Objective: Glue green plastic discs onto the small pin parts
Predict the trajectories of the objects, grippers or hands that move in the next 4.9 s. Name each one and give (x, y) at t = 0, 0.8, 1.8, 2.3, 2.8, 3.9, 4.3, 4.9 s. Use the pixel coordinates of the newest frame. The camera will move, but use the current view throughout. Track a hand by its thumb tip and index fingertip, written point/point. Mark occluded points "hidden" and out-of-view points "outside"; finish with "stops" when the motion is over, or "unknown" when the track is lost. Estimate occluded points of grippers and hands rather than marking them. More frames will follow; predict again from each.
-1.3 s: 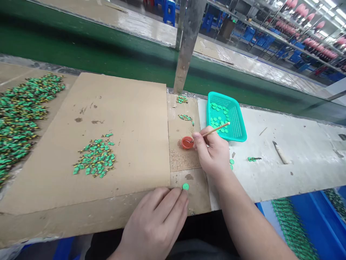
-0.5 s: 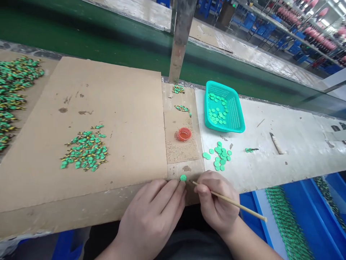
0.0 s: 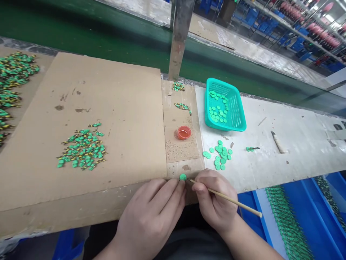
wooden glue applicator stick: (226, 197) (222, 209) (209, 201) (210, 202) (211, 202) (208, 201) (225, 216) (266, 247)
small green and gold pin part: hidden hidden hidden hidden hidden outside (84, 201) (229, 247)
left hand: (181, 194)/(184, 190) (180, 192)/(185, 188) (17, 100)/outside outside outside (19, 134)/outside (81, 219)/(80, 187) (243, 252)/(224, 231)
right hand: (198, 183)/(195, 192) (199, 177)/(190, 175) (190, 193)/(189, 191) (194, 192)/(189, 193) (196, 191)/(192, 194) (193, 192)/(190, 195) (202, 205)/(199, 210) (230, 246)/(233, 259)

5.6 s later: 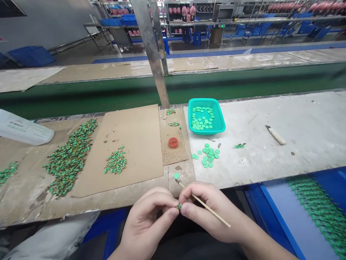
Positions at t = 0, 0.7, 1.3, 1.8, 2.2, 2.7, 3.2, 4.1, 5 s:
wooden glue applicator stick: (204, 205) (185, 181) (197, 165) (199, 162) (199, 163) (199, 166) (184, 160) (174, 157) (184, 167)
small green and gold pin part: (180, 207) (158, 181) (173, 174) (175, 174) (176, 174) (176, 174) (177, 175) hidden hidden
left hand: (177, 206)/(175, 210) (155, 181)/(156, 181) (169, 175)/(174, 174) (172, 175)/(176, 174) stops
right hand: (179, 208)/(182, 212) (178, 175)/(174, 181) (200, 171)/(187, 164) (196, 166)/(193, 168) (196, 167)/(193, 170) (197, 171)/(194, 173) (181, 167)/(182, 172) (177, 165)/(177, 171) (181, 173)/(180, 179)

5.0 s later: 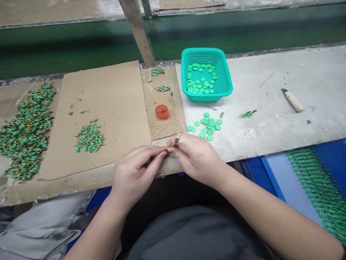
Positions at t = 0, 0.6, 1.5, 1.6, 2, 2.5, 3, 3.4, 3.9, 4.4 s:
wooden glue applicator stick: (175, 142) (205, 141) (208, 143) (228, 156) (268, 176) (272, 174) (245, 195) (248, 151) (240, 145) (246, 183)
green plastic disc: (164, 155) (161, 157) (179, 143) (200, 136) (239, 112) (242, 112) (239, 115) stops
small green and gold pin part: hidden (157, 154) (178, 139) (202, 132) (245, 107) (247, 107) (242, 112) stops
left hand: (162, 153)/(167, 152) (157, 151)/(157, 152) (179, 141)/(172, 138) (204, 132)/(196, 132) (251, 106)/(241, 109) (250, 106)/(243, 107) (241, 173)/(227, 178) (191, 129)/(194, 128) (187, 125)/(189, 121) (155, 154)/(153, 156)
right hand: (171, 149)/(169, 156) (199, 145)/(195, 149) (203, 148)/(200, 149) (219, 158)/(214, 160) (264, 178)/(258, 182) (268, 176)/(263, 179) (239, 206)/(236, 164) (239, 142)/(229, 138) (230, 138)/(224, 139) (229, 166)/(212, 170)

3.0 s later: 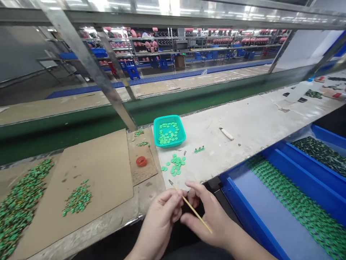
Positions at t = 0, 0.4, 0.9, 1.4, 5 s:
wooden glue applicator stick: (191, 207) (199, 176) (196, 174) (189, 198) (148, 157)
left hand: (182, 191)/(188, 201) (164, 170)/(168, 169) (162, 168)/(164, 164) (138, 198)/(137, 201) unknown
right hand: (185, 214)/(184, 187) (192, 172)/(188, 171) (188, 171)/(186, 172) (179, 190)/(172, 196) (142, 166)/(139, 169)

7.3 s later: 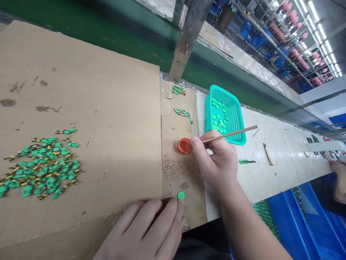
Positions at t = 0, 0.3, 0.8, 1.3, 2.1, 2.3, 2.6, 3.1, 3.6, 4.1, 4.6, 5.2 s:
wooden glue applicator stick: (224, 136) (223, 138) (240, 148) (230, 163) (244, 233) (243, 230) (241, 230) (222, 230) (205, 229) (216, 242) (232, 255) outside
left hand: (176, 222)/(180, 214) (176, 221)/(180, 214) (175, 223)/(180, 214) (175, 224)/(180, 216) (177, 228)/(181, 214) (176, 229)/(181, 214) (175, 229)/(182, 213) (177, 230)/(180, 218) (181, 234)/(182, 228) outside unknown
right hand: (194, 138)/(195, 151) (193, 139)/(196, 152) (198, 144)/(200, 157) (201, 159)/(202, 171) (198, 203)/(196, 214) stops

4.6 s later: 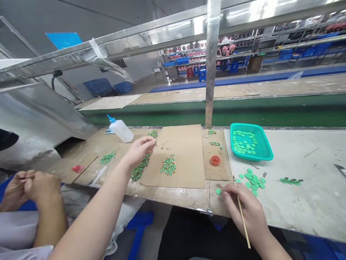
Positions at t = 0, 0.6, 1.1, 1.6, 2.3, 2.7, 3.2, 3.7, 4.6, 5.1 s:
wooden glue applicator stick: (242, 212) (268, 237) (235, 202) (237, 193) (246, 179) (248, 181) (234, 175) (232, 177) (231, 177) (228, 175)
small green and gold pin part: (155, 143) (226, 206) (211, 189) (214, 184) (220, 185) (221, 185) (222, 185) (221, 186) hidden hidden
left hand: (161, 138)/(156, 145) (226, 206)/(224, 206) (211, 191)/(209, 190) (212, 185)/(214, 184) (218, 187)/(218, 185) stops
right hand: (226, 193)/(225, 196) (227, 210)/(228, 222) (227, 191)/(221, 189) (241, 192)/(228, 170) (244, 184)/(240, 180) (245, 186)/(243, 185) (233, 181)/(232, 185) (227, 180)/(229, 185) stops

